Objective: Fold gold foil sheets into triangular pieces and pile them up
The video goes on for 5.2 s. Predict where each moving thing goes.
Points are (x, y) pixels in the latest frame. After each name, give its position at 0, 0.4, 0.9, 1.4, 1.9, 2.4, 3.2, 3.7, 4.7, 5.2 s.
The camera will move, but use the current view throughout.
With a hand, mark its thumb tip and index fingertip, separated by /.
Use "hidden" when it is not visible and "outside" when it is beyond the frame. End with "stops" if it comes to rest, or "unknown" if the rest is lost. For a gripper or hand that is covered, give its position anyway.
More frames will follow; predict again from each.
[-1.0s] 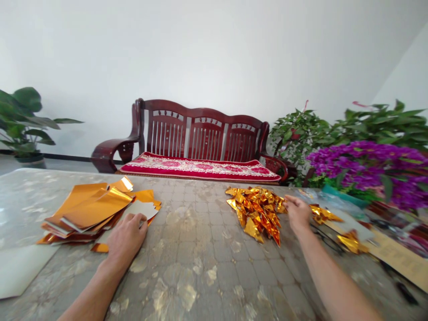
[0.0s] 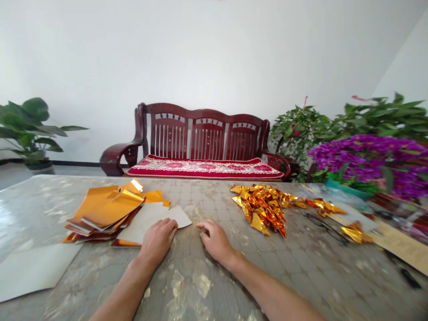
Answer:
left hand: (176, 228)/(175, 232) (173, 227)/(174, 230) (173, 226)/(174, 229) (173, 227)/(175, 229) (173, 226)/(174, 229) (173, 226)/(174, 229) (173, 226)/(174, 229) (177, 227)/(177, 223) (253, 236)/(251, 230) (258, 238)/(255, 233)
right hand: (204, 235)/(195, 228) (256, 229)/(253, 228) (268, 233)/(268, 234) (269, 232)/(270, 228) (267, 232)/(266, 235) (268, 232)/(268, 235) (267, 227)/(266, 225) (267, 232)/(264, 228) (265, 235)/(264, 231) (263, 235)/(258, 226)

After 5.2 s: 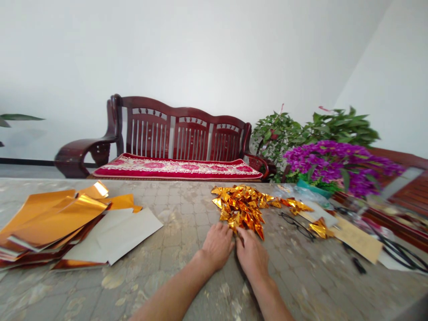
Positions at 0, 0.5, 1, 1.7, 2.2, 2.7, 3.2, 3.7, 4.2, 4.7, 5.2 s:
folded gold foil triangle: hidden hidden hidden (270, 199) (270, 199) (270, 199) (264, 197) (265, 197) (253, 196) (249, 196) hidden
left hand: (235, 242)/(233, 236) (233, 237)/(235, 236) (221, 230)/(226, 228) (212, 230)/(215, 225) (203, 238)/(202, 223) stops
right hand: (240, 237)/(236, 228) (240, 235)/(235, 223) (238, 234)/(233, 222) (227, 239)/(221, 239) (222, 243)/(218, 245) (270, 197)/(262, 194) (269, 204)/(263, 204) (275, 203)/(266, 199) (261, 202)/(251, 200) (259, 200)/(249, 198) (275, 201)/(268, 197)

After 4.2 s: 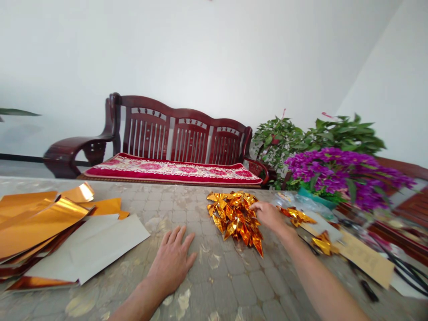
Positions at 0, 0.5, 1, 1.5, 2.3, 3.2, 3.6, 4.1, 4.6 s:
folded gold foil triangle: hidden hidden (266, 207) (260, 205) hidden (225, 200) hidden hidden hidden
right hand: (261, 211)/(249, 209) (258, 209)/(247, 206) (275, 211)/(268, 205) (267, 214)/(261, 212) unknown

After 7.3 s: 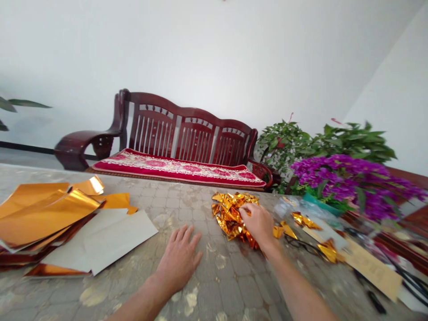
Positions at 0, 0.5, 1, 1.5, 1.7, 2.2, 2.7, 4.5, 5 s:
folded gold foil triangle: (277, 232) (273, 229) (275, 230) (272, 230) (273, 231) (242, 209) (230, 202) hidden hidden
right hand: (244, 208)/(243, 210) (283, 231)/(276, 225) (287, 229)/(282, 229) (279, 232)/(278, 235) (281, 232)/(279, 236) (249, 206)/(248, 210) (234, 207)/(234, 207) (263, 208)/(262, 203) (253, 210)/(253, 205)

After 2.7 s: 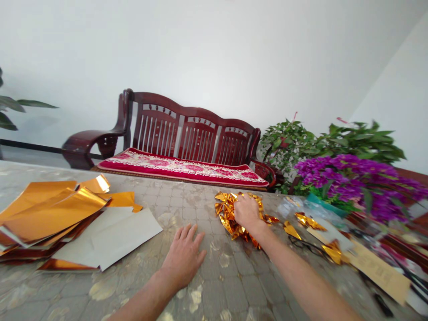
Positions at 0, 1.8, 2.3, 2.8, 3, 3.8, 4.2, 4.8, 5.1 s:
folded gold foil triangle: (292, 230) (292, 230) (292, 230) (291, 229) (289, 229) (258, 200) (252, 200) hidden hidden
right hand: (237, 206)/(238, 207) (267, 208)/(265, 203) (257, 210)/(256, 205) (298, 225)/(299, 227) (295, 229)/(298, 229) (265, 205)/(262, 205) (258, 203)/(255, 203) (298, 225)/(296, 221) (330, 250)/(329, 242)

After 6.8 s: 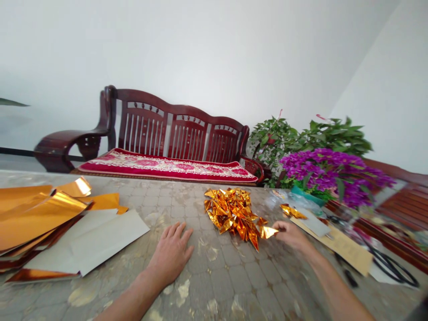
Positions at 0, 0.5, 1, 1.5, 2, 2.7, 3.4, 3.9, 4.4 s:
folded gold foil triangle: (267, 232) (248, 219) (241, 200) (235, 197) (234, 198) hidden hidden hidden hidden
folded gold foil triangle: hidden hidden hidden hidden hidden (263, 219) (263, 216) (250, 200) (242, 194)
right hand: (274, 233)/(273, 233) (258, 224)/(254, 224) (246, 204)/(243, 202) (244, 200)/(236, 197) (241, 198)/(236, 194) (270, 222)/(269, 219) (269, 222)/(268, 224) (255, 199)/(254, 200) (248, 197)/(246, 198)

